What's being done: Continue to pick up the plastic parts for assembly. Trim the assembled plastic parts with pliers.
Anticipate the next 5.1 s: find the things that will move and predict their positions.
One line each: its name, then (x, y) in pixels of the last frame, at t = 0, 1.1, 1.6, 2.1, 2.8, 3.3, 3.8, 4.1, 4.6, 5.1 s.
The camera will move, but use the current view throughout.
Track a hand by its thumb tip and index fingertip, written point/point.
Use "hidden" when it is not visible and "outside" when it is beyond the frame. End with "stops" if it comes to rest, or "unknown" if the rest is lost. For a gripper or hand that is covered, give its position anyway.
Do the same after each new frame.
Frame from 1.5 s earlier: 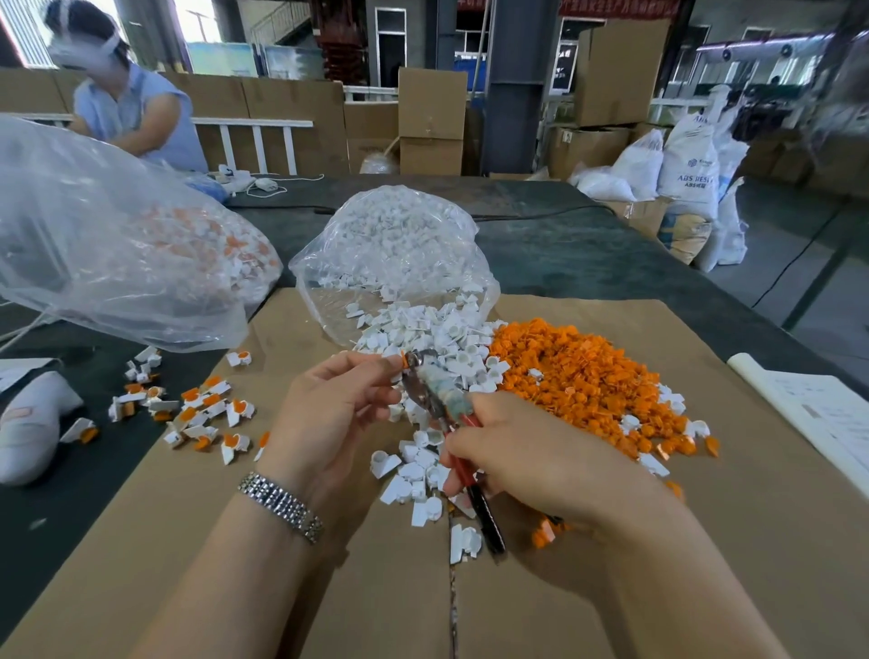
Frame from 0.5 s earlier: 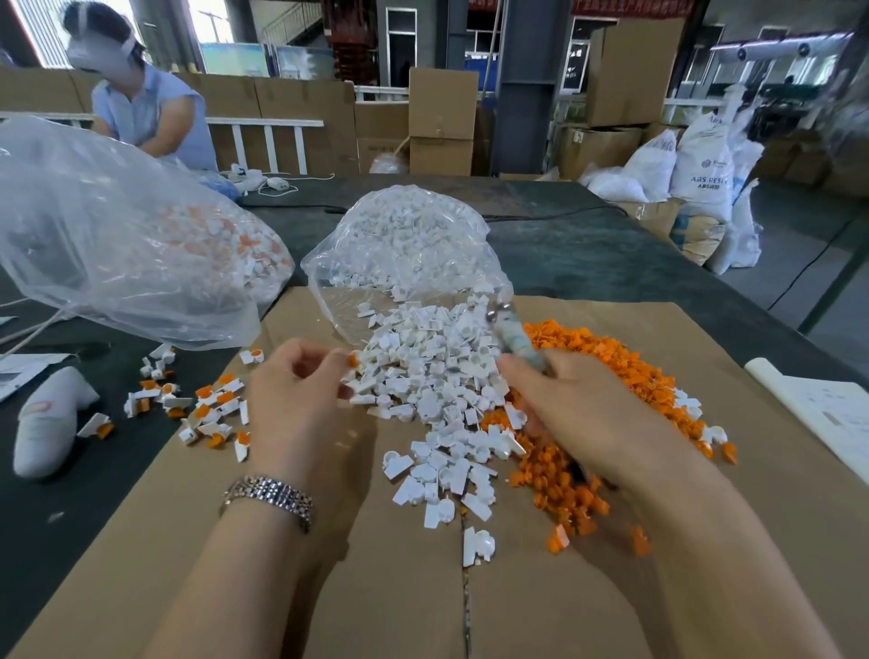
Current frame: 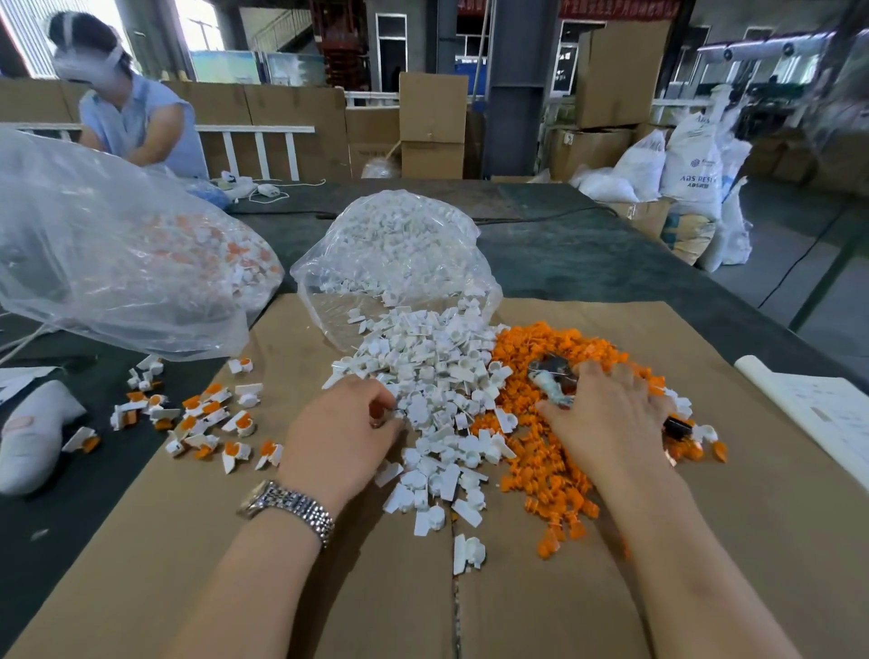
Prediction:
red-handled pliers: (581, 394) (603, 404) stops
small white plastic part: hidden (428, 384) (450, 396) (448, 389) (444, 380) (446, 387) (442, 383) (448, 395) (440, 401) (440, 407)
small orange plastic part: hidden hidden (478, 370) (459, 387) (460, 379) (452, 390) (454, 393) (460, 392) (451, 397) (450, 403)
left hand: (404, 410)/(397, 403) (423, 394)/(430, 387) (445, 411)/(439, 393) (465, 413)/(454, 372) (462, 404)/(449, 355) (446, 395)/(443, 376) (448, 394)/(440, 372) (446, 397)/(447, 390) (448, 404)/(448, 402) (447, 409)/(439, 410)
right hand: (536, 399)/(581, 374) (529, 383)/(528, 385) (488, 372)/(480, 359) (466, 377)/(466, 383) (457, 396)/(456, 363) (448, 405)/(445, 385) (462, 393)/(458, 379) (466, 391)/(464, 383) (460, 406)/(446, 380) (457, 413)/(448, 387)

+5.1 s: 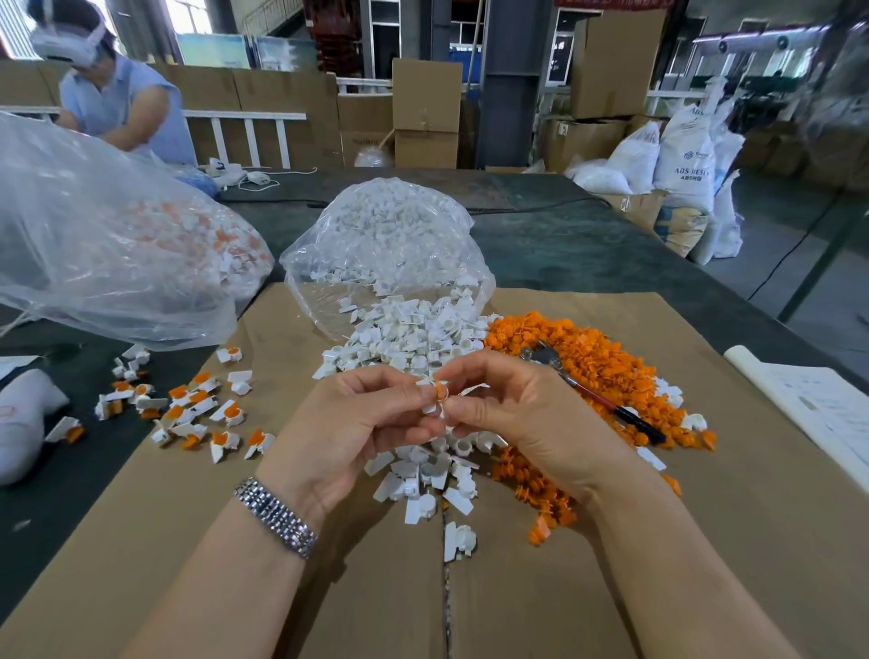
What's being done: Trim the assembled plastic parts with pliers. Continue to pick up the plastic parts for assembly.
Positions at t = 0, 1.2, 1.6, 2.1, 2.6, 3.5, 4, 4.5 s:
red-handled pliers: (588, 391) (460, 424) (452, 423) (434, 411) (508, 360) (570, 384) (594, 394) (594, 394)
small white plastic part: (430, 395) (392, 355) (392, 362) (389, 366) (354, 362) hidden hidden hidden
small orange plastic part: (441, 391) (399, 352) (399, 360) (397, 363) (363, 362) hidden hidden hidden
small white plastic part: hidden hidden hidden hidden hidden hidden (409, 392) (430, 384)
left hand: (438, 397)/(430, 398) (396, 356)/(391, 357) (398, 365)/(393, 368) (389, 374)/(392, 375) (347, 350)/(355, 362) (398, 406)/(398, 403) (406, 396)/(408, 381) (423, 398)/(429, 370)
right hand: (448, 402)/(439, 375) (441, 422)/(447, 452) (432, 418)/(441, 449) (407, 409)/(445, 447) (479, 353)/(501, 393) (529, 369)/(549, 354) (512, 420)/(516, 414) (497, 356)/(494, 358)

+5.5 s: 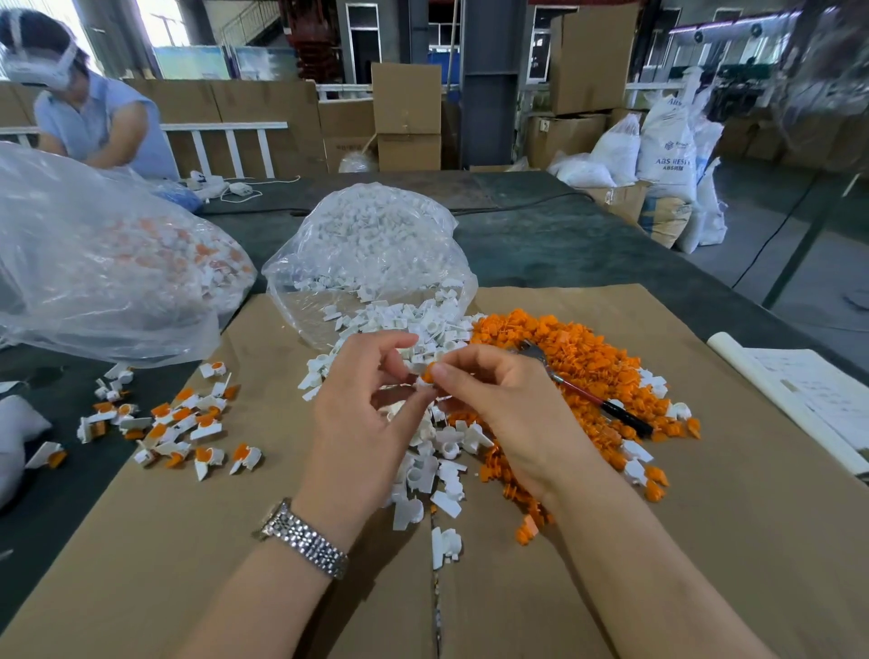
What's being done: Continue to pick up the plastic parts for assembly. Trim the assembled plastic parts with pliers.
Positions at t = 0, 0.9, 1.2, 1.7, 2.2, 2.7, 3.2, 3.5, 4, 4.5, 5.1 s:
red-handled pliers: (580, 390) (580, 390) (580, 390) (580, 390) (580, 390) (580, 390) (554, 378) (554, 392) (540, 353) (422, 427) (413, 432)
small white plastic part: (420, 382) (422, 397) (418, 382) (413, 392) (414, 396) (416, 400) (407, 394) (399, 390) (385, 376) (370, 358) (378, 366)
small orange plastic part: (429, 374) (425, 387) (429, 388) (422, 385) (426, 387) (427, 391) (415, 388) (406, 384) (392, 370) (375, 352) (385, 361)
left hand: (435, 388)/(419, 344) (421, 396)/(416, 402) (430, 388)/(423, 393) (414, 397)/(411, 400) (417, 396)/(410, 403) (414, 399)/(411, 405) (410, 396)/(406, 394) (401, 392)/(398, 391) (389, 373)/(384, 379) (372, 354)/(375, 358) (371, 367)/(382, 369)
right hand: (437, 366)/(432, 368) (430, 379)/(432, 384) (431, 385)/(440, 397) (424, 399)/(423, 366) (428, 399)/(426, 383) (429, 405)/(422, 379) (507, 360)/(531, 347) (523, 404)/(571, 397) (527, 374)/(519, 377) (401, 411)/(411, 437) (401, 418)/(416, 459)

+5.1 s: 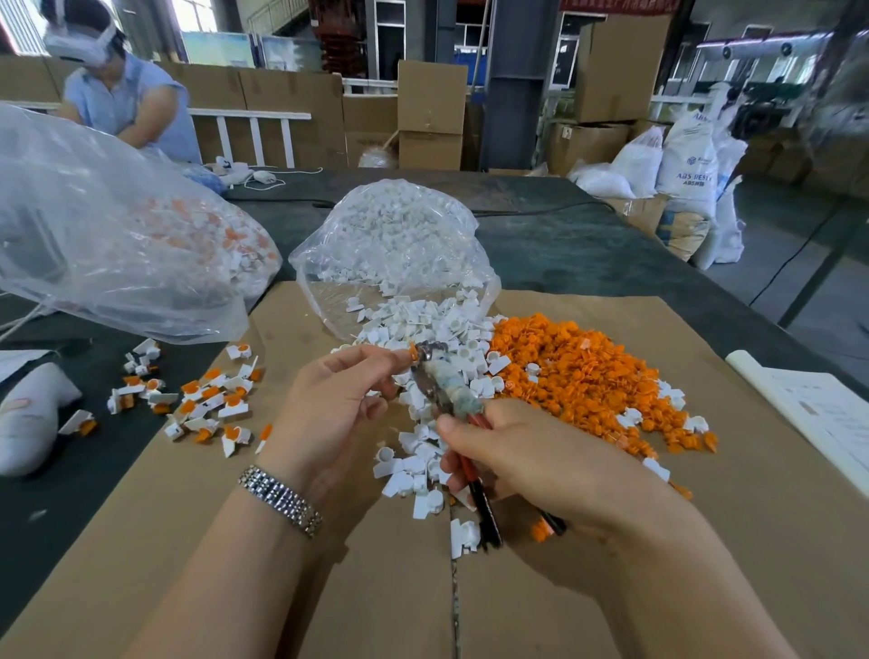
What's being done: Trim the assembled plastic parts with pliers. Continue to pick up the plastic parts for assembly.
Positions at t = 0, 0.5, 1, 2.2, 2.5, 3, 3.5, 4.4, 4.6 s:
red-handled pliers: (462, 421) (452, 423) (457, 425) (595, 379) (628, 388) stops
small white plastic part: hidden hidden hidden hidden (398, 375) (410, 382) (451, 381) stops
left hand: (400, 360)/(411, 362) (404, 369)/(402, 374) (406, 358)/(408, 376) (424, 397)/(414, 393) (404, 379)/(408, 360) (420, 389)/(407, 375) (449, 398)/(445, 376) (447, 391)/(462, 359) (450, 387)/(457, 335)
right hand: (432, 410)/(442, 451) (423, 410)/(449, 459) (431, 397)/(446, 465) (538, 381)/(582, 361) (507, 407)/(521, 418) (497, 418)/(497, 423) (480, 365)/(475, 365) (457, 374)/(468, 378) (462, 377)/(469, 383)

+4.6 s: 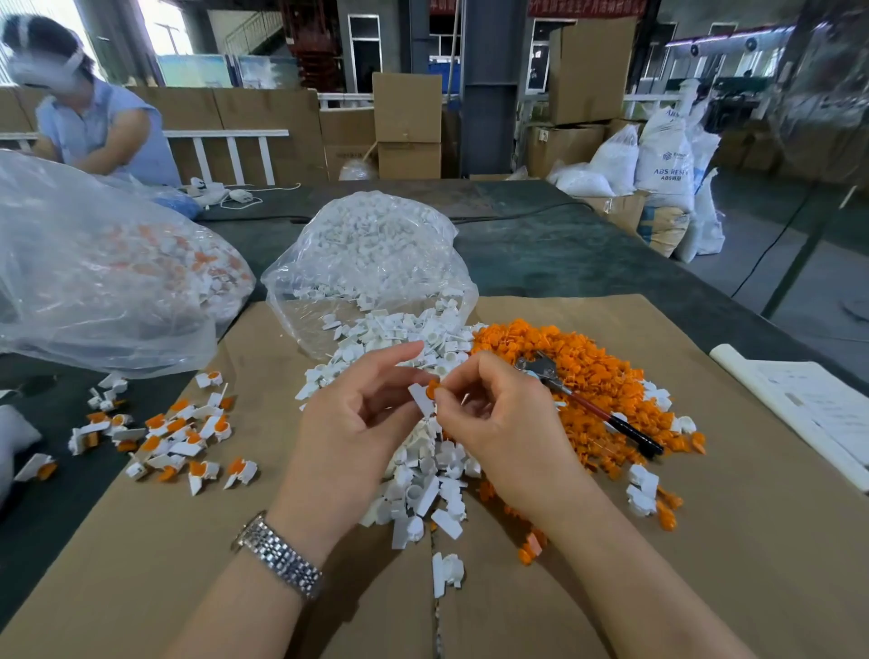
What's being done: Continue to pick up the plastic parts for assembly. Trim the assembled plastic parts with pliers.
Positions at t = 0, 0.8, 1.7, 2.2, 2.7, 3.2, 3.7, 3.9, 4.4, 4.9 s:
red-handled pliers: (587, 404) (587, 404) (587, 404) (557, 393) (575, 375) (450, 440) (434, 444) (427, 444) (415, 450) (533, 374)
small white plastic part: (421, 398) (416, 394) (412, 407) (404, 412) (393, 399) (371, 381) (380, 381) (380, 383) (378, 387) (327, 392)
small orange plastic part: (433, 389) (427, 390) (426, 407) (414, 408) (401, 394) (379, 373) (387, 377) (387, 377) (386, 378) (335, 389)
left hand: (423, 406)/(426, 351) (418, 391)/(423, 397) (423, 424)/(422, 412) (413, 415)/(413, 414) (400, 397)/(400, 397) (376, 376)/(376, 378) (376, 383)/(379, 385) (374, 383)/(378, 387) (372, 381)/(378, 386) (321, 381)/(327, 390)
right hand: (434, 395)/(442, 401) (429, 400)/(439, 399) (434, 416)/(421, 394) (500, 376)/(524, 354) (556, 377)/(579, 391) (443, 447)/(440, 451) (414, 437)/(430, 468) (398, 434)/(424, 471) (391, 427)/(415, 477) (509, 370)/(534, 386)

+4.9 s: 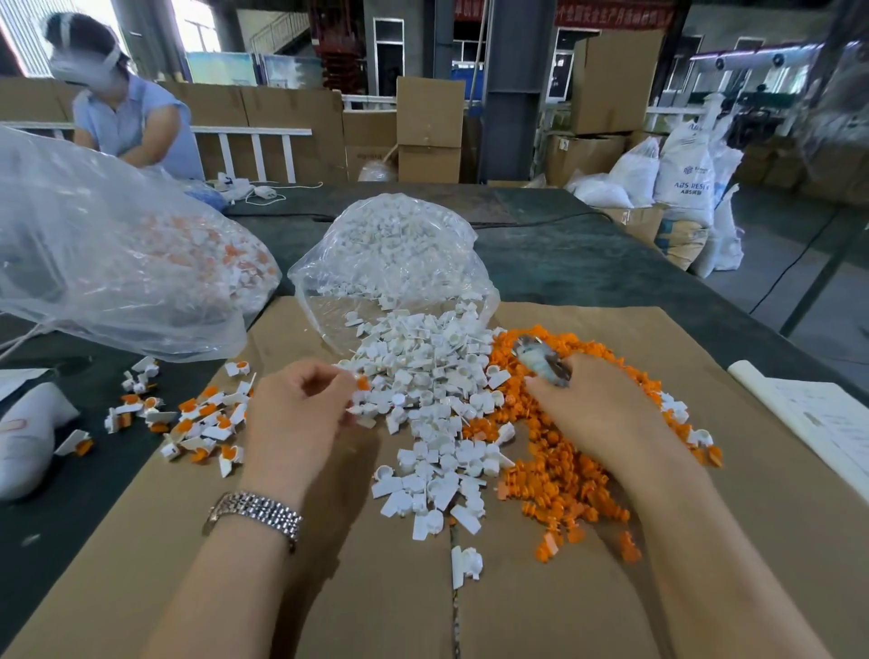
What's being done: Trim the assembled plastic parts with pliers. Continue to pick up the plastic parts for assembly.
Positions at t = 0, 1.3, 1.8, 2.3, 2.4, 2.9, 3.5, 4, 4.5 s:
red-handled pliers: (559, 378) (623, 412) stops
small white plastic part: hidden hidden (436, 459) (442, 422) (450, 423) (460, 426) (453, 407) (458, 414) (444, 394)
small orange plastic part: hidden hidden hidden (475, 394) (468, 402) (464, 415) (459, 398) (464, 406) (460, 385)
left hand: (349, 375)/(355, 384) (444, 447)/(441, 430) (450, 459)/(427, 443) (434, 425)/(441, 423) (435, 426)/(442, 426) (445, 428)/(453, 426) (453, 418)/(457, 400) (453, 412)/(456, 398) (441, 401)/(455, 383)
right hand: (531, 374)/(554, 391) (513, 383)/(531, 390) (492, 388)/(510, 394) (485, 385)/(477, 383) (479, 391)/(466, 390) (474, 405)/(468, 406) (470, 390)/(461, 384) (467, 395)/(456, 384) (467, 396)/(455, 368)

